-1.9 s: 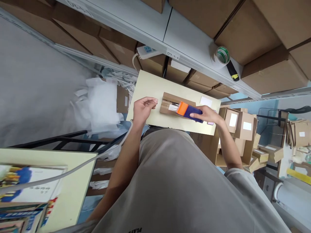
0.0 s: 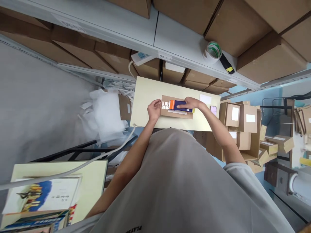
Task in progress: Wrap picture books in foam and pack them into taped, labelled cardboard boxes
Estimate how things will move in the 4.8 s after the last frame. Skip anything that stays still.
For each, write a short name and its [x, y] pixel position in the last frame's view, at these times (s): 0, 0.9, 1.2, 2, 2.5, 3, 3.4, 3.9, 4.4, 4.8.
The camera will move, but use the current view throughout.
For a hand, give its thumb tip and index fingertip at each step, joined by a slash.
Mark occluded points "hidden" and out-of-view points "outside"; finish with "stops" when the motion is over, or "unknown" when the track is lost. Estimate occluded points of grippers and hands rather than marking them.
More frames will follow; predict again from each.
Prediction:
orange and blue tape dispenser with yellow roll: [182, 106] [181, 106] [181, 107] [193, 109] [212, 112] [203, 111] [202, 112] stops
flat cardboard box with white labels: [176, 109] [176, 109] [176, 109] [180, 109] stops
left hand: [161, 102]/[161, 100] [163, 104]/[165, 94] [164, 105]/[165, 96] [167, 105]/[166, 98] [167, 104]/[165, 97] [167, 104]/[166, 97] [165, 104]/[162, 100] [166, 106]/[167, 102] stops
right hand: [174, 110]/[185, 109] [173, 110]/[184, 110] [174, 109]/[185, 110] [187, 113]/[196, 114] [208, 115]/[216, 115] [200, 113]/[203, 112] [200, 115]/[203, 112] [187, 114]/[192, 112] [194, 112]/[195, 111] [191, 113]/[195, 110]

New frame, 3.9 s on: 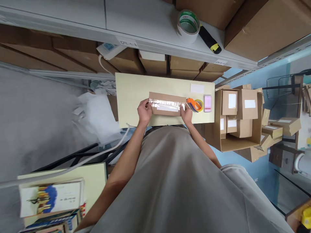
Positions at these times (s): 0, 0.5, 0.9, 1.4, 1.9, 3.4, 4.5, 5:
orange and blue tape dispenser with yellow roll: [195, 105] [195, 105] [195, 105] [195, 105] [195, 105] [184, 110] [184, 121] [184, 121]
flat cardboard box with white labels: [167, 104] [167, 104] [167, 105] [162, 93] [154, 100] [145, 90] stops
left hand: [150, 103]/[151, 98] [150, 102]/[151, 99] [150, 103]/[151, 99] [143, 105]/[143, 94] [144, 118]/[140, 109] [183, 119]/[181, 118] [176, 127]/[174, 125] [176, 128]/[176, 127]
right hand: [175, 108]/[182, 105] [182, 106]/[185, 104] [180, 107]/[185, 103] [178, 101]/[181, 100] [170, 114]/[169, 112] [182, 113]/[181, 114] [187, 127]/[186, 124] [187, 127]/[186, 123]

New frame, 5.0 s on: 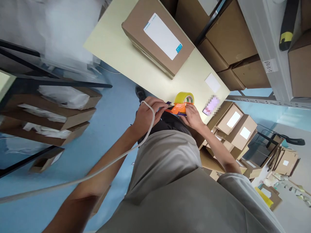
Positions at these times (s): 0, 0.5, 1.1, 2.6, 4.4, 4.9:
orange and blue tape dispenser with yellow roll: [180, 106] [182, 105] [191, 92] [174, 97] [180, 87] [171, 93]
flat cardboard box with white labels: [159, 38] [159, 38] [159, 38] [169, 44] [169, 56] [166, 55]
left hand: [166, 106]/[166, 106] [166, 100]/[165, 101] [157, 67]/[157, 71] [172, 68]/[162, 49] [168, 53]/[162, 36] [172, 53]/[159, 32]
right hand: [178, 116]/[179, 111] [182, 115]/[185, 112] [186, 98]/[189, 97] [170, 103]/[171, 102] [180, 93]/[176, 88] [172, 100]/[169, 93]

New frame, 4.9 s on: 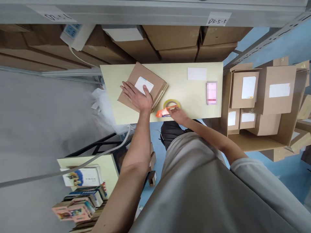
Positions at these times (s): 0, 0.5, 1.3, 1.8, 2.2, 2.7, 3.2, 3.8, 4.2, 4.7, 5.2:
orange and blue tape dispenser with yellow roll: [168, 109] [187, 77] [164, 103] [185, 98] [177, 97] [181, 99] [180, 96] [178, 92] [188, 94] stops
flat cardboard box with white labels: [143, 88] [143, 88] [129, 94] [135, 97] [139, 100] [141, 102] stops
left hand: [144, 85]/[126, 80] [144, 85]/[127, 80] [154, 90]/[138, 80] [161, 98]/[146, 86] [166, 106]/[154, 93] [169, 111]/[155, 97] [169, 112]/[154, 97] [169, 112]/[155, 98] [169, 113]/[155, 98] [170, 115]/[155, 98] [168, 118]/[157, 99]
right hand: [174, 114]/[169, 109] [189, 83]/[186, 77] [167, 107]/[163, 103] [188, 103]/[183, 99] [183, 101]/[178, 98] [187, 99]/[184, 101] [175, 102]/[178, 95] [168, 92]/[170, 94] [182, 96]/[185, 93] [176, 108]/[176, 105] [162, 108]/[161, 107]

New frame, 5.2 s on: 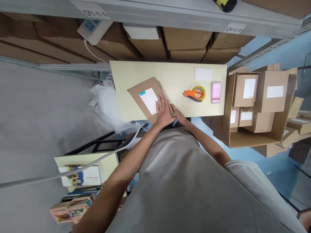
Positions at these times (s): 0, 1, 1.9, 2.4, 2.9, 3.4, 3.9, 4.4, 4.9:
orange and blue tape dispenser with yellow roll: [195, 94] [195, 94] [195, 94] [195, 94] [193, 90] [168, 35] outside outside outside
flat cardboard box with white labels: [151, 100] [159, 101] [160, 95] [156, 91] [153, 90] stops
left hand: [177, 114]/[166, 96] [145, 97]/[144, 100] [147, 108]/[143, 102] [148, 107]/[142, 100] [169, 99]/[169, 90] [161, 58]/[161, 53] [143, 34]/[136, 12] [185, 86]/[183, 81] [191, 81]/[191, 78]
right hand: [172, 104]/[169, 104] [177, 101]/[180, 98] [177, 106]/[179, 100] [183, 104]/[182, 95] [190, 96]/[192, 93] [160, 49]/[163, 44] outside [209, 64]/[207, 61] [209, 77]/[208, 77]

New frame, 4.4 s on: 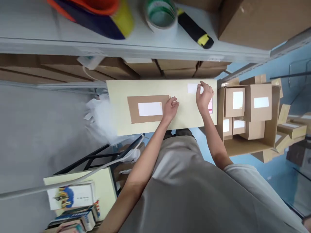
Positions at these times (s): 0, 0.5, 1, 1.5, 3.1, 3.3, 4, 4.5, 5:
white shipping label: [193, 89] [192, 90] [190, 89] [181, 88] [174, 98] [169, 107] [149, 118] [131, 124] [119, 138]
left hand: [178, 103]/[176, 97] [184, 95]/[185, 92] [185, 94]/[184, 90] [177, 83]/[175, 85] [164, 96]/[160, 103] [160, 105]/[156, 110] [140, 132]/[148, 125] [112, 141]/[126, 131] [92, 153]/[116, 139]
right hand: [198, 84]/[196, 81] [201, 90]/[201, 91] [200, 87]/[197, 89] [188, 82]/[186, 88] [181, 85]/[185, 95] [179, 106]/[183, 110] [142, 130]/[150, 126] [119, 141]/[132, 136] [98, 149]/[115, 141]

